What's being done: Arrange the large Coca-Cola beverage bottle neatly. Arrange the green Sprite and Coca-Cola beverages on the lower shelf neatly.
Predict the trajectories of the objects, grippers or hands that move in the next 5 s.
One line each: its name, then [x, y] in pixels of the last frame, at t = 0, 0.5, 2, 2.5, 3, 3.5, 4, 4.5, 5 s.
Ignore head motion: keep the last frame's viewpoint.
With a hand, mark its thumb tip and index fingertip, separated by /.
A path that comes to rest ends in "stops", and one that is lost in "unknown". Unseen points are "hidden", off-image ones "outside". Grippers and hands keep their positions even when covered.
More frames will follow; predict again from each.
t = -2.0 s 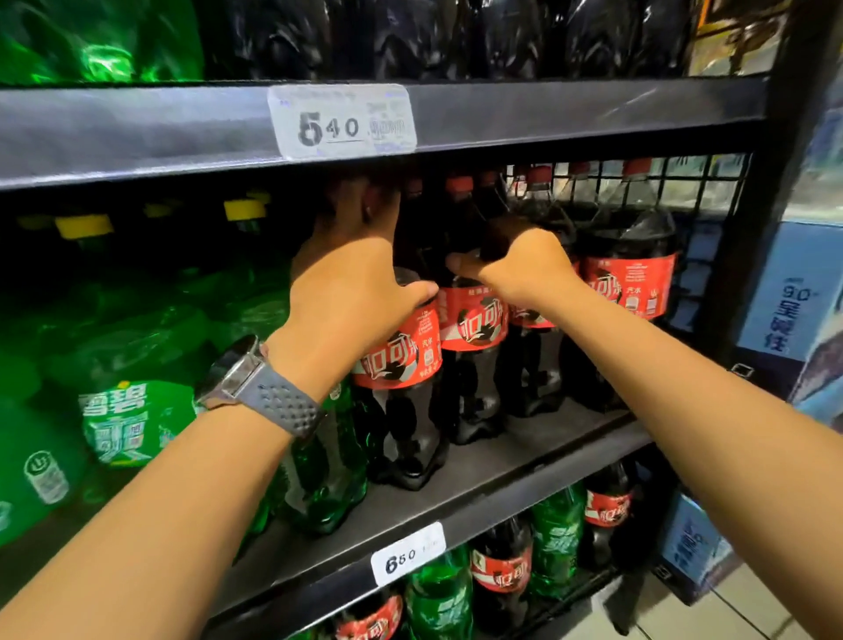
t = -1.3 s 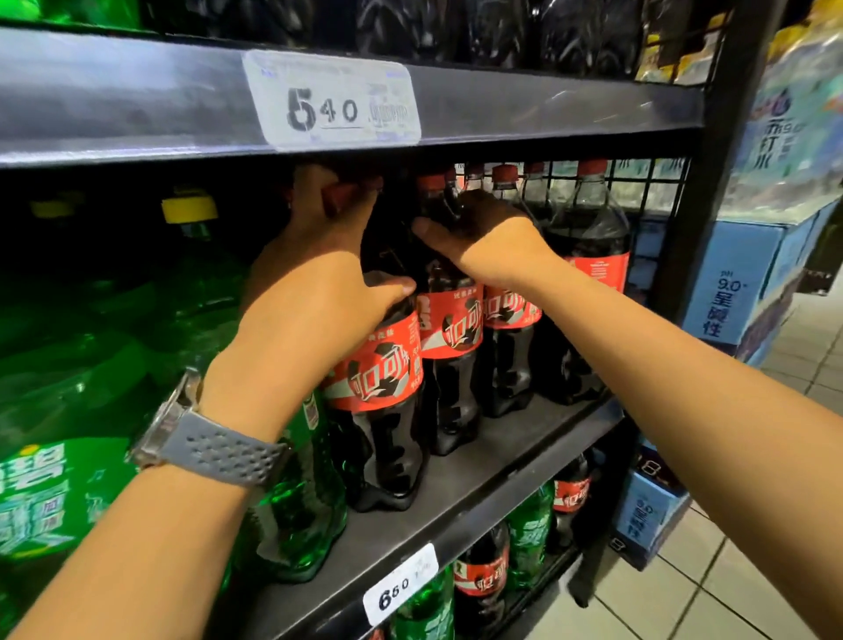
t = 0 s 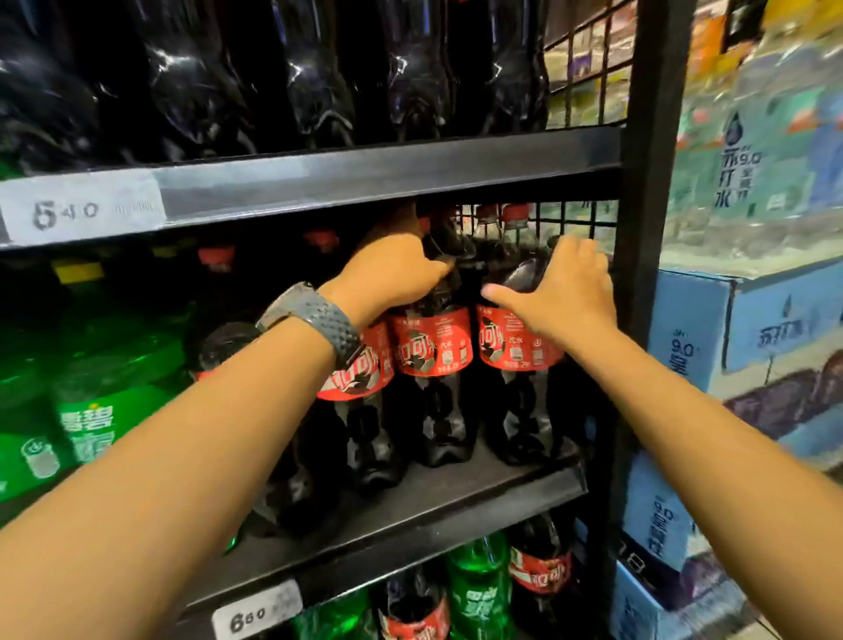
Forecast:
left hand: [455, 259]/[418, 236] [472, 302]/[412, 200] [439, 398]/[438, 366] outside/[324, 637] [357, 621]/outside [328, 625]/outside outside outside outside
right hand: [484, 285]/[556, 252] [503, 287]/[531, 271] [498, 373]/[510, 332] [488, 567]/[509, 552] [458, 551]/[502, 576] [469, 554]/[507, 559] outside outside/[257, 639] [208, 631]/[237, 595]

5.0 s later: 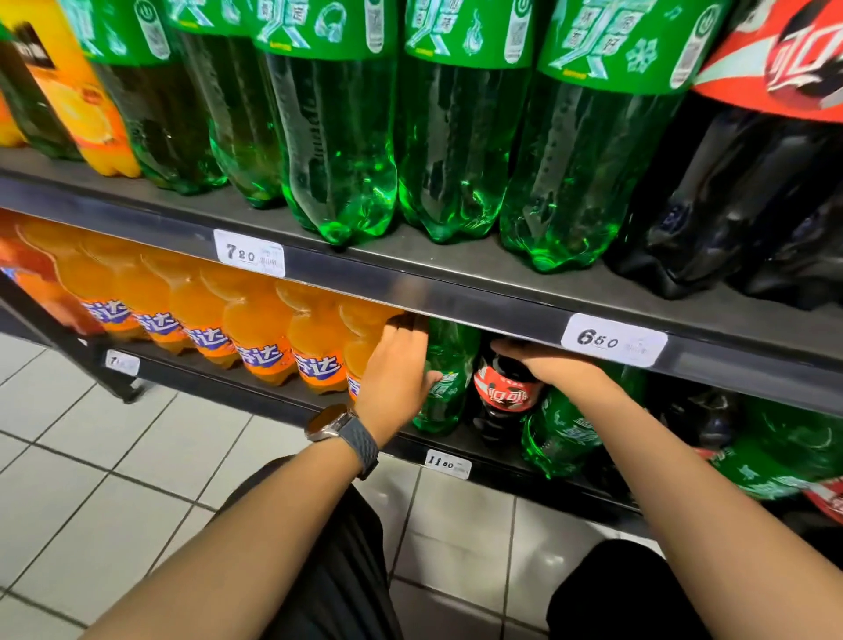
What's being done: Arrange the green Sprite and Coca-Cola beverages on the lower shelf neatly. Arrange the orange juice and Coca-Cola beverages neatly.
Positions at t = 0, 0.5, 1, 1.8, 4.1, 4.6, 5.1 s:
Sprite and Coca-Cola twin pack: [474, 380] [442, 375] [442, 375] hidden hidden hidden hidden
left hand: [441, 370]/[422, 352] [251, 345]/[252, 336] [76, 347]/[100, 350] unknown
right hand: [493, 327]/[511, 316] [438, 331]/[467, 351] [250, 351]/[252, 313] unknown

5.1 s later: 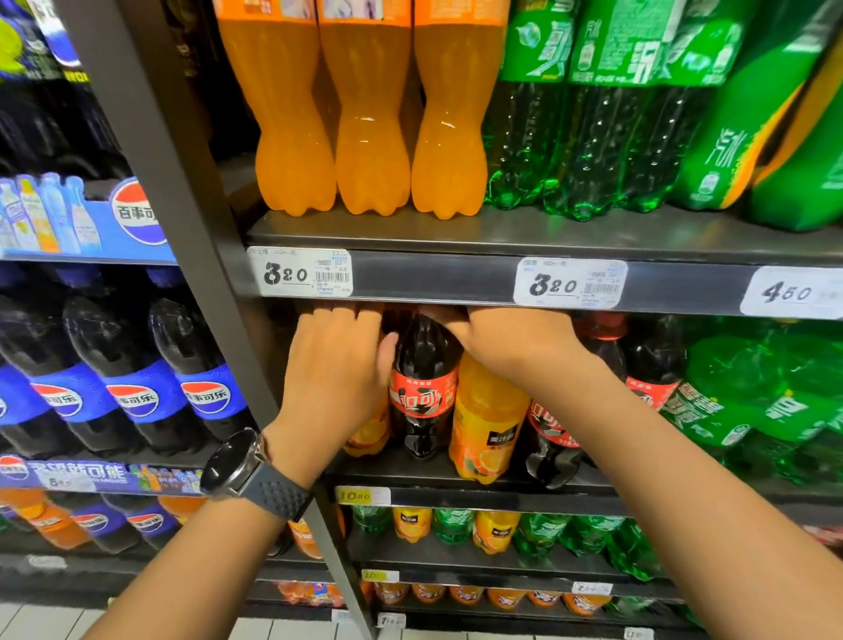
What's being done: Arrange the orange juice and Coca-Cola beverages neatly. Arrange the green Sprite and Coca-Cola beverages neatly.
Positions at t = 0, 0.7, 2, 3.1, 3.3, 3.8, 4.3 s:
orange juice and Coca-Cola twin pack: [395, 385] [373, 375] stops
orange juice and Coca-Cola twin pack: [520, 412] [529, 404] [536, 404] [525, 400] stops
green Sprite bottle: [718, 402] [718, 402] [718, 402] [746, 413] [733, 411] [744, 409] [754, 418]
green Sprite bottle: hidden hidden hidden [827, 441] [827, 441] [835, 419] [826, 416]
left hand: [387, 341]/[364, 348] [538, 414]/[493, 344] [538, 396]/[536, 317] [683, 351]/[638, 312] [686, 351]/[643, 306] [708, 353]/[673, 317] [776, 353]/[720, 336]
right hand: [433, 316]/[453, 285] [557, 351]/[605, 336] [645, 356]/[670, 349] [721, 365]/[790, 365] [721, 371]/[763, 353] [782, 356]/[807, 343] [823, 329]/outside

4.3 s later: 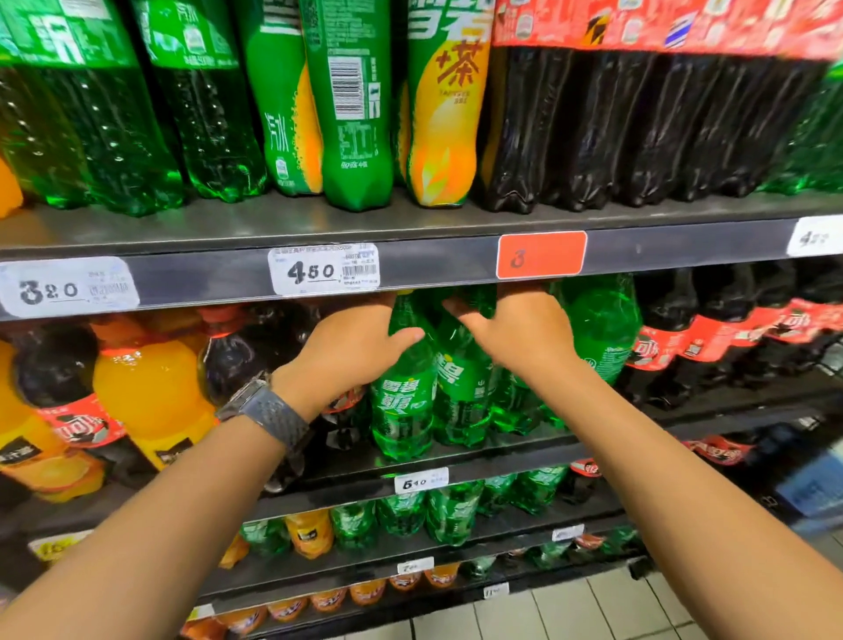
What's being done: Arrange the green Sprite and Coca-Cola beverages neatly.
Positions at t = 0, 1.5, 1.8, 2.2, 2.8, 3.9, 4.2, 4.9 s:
green Sprite bottle: [403, 389] [418, 366] stops
green Sprite bottle: [465, 376] [484, 375] [501, 382] [482, 367] stops
green Sprite bottle: [523, 389] [575, 361] [563, 365] [544, 364] stops
green Sprite bottle: [599, 340] [599, 340] [599, 340] [599, 340] [621, 351] [621, 353] [621, 354] [636, 351]
left hand: [420, 325]/[388, 315] [501, 309]/[459, 315] [548, 304]/[533, 273] [556, 295]/[514, 286] [613, 291]/[580, 303] [641, 277]/[571, 279] [628, 277]/[569, 273] [627, 289]/[599, 310]
right hand: [452, 298]/[503, 294] [536, 307]/[589, 322] [542, 307]/[569, 311] [691, 300]/[697, 299] [678, 283]/[683, 289] [664, 256]/[651, 237] [667, 268]/[642, 268] [703, 272]/[694, 270]

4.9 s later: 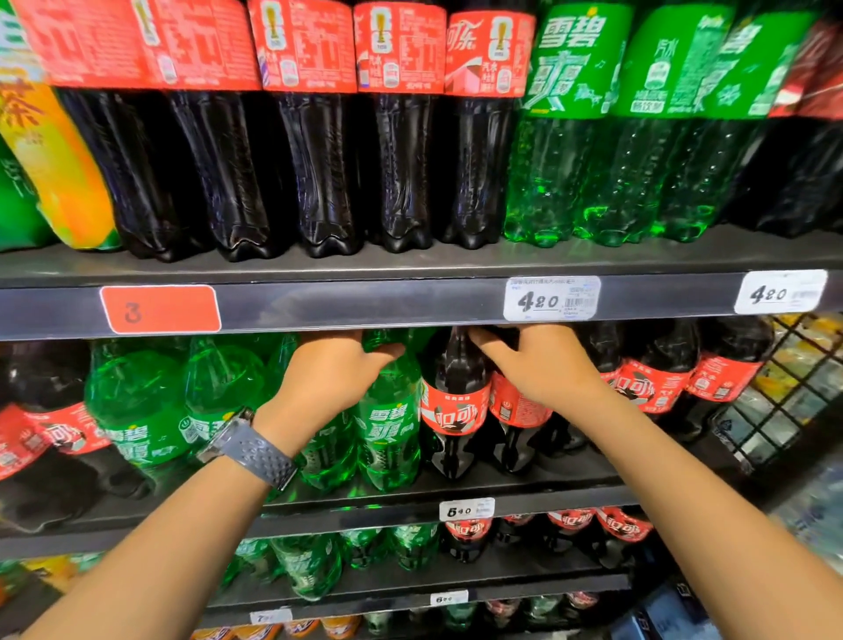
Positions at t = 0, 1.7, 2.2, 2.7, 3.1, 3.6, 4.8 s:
green Sprite bottle: [387, 416] [474, 393] [474, 393] [474, 393] [474, 393] [474, 393] hidden
medium Coca-Cola bottle: [453, 406] [492, 404] stops
medium Coca-Cola bottle: [520, 402] hidden [522, 396] [538, 396] [546, 395] [538, 393] [569, 382]
medium Coca-Cola bottle: [649, 383] hidden hidden [673, 384] [669, 382] [675, 381] [680, 389]

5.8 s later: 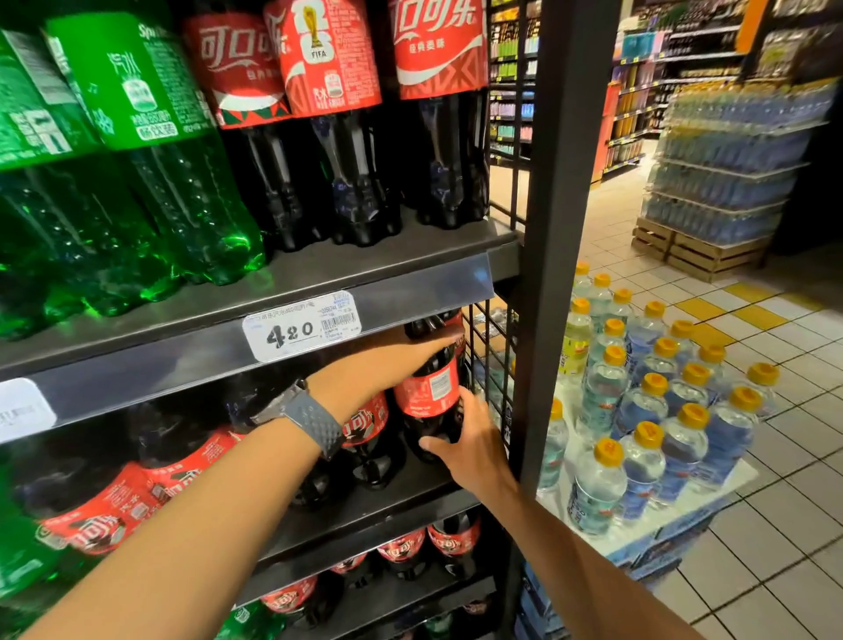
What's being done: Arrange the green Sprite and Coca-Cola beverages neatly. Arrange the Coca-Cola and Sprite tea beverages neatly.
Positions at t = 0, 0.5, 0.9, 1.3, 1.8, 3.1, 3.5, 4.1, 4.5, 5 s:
small yellow-capped Coca-Cola bottle: [327, 66] [327, 66] [327, 66] [327, 66] [327, 66] [340, 83] [351, 71] [346, 53] [336, 40] [336, 40]
left hand: [459, 331]/[443, 331] [436, 342]/[424, 329] [446, 340]/[420, 344] [443, 334]/[427, 320] [438, 410]/[410, 366] outside outside outside outside outside
right hand: [420, 439]/[454, 387] [428, 436]/[460, 377] [419, 446]/[457, 392] [432, 435]/[457, 383] [439, 431]/[435, 398] [413, 147]/[484, 6] [339, 140]/[418, 65] [350, 188]/[404, 105] [328, 61]/[323, 6] outside

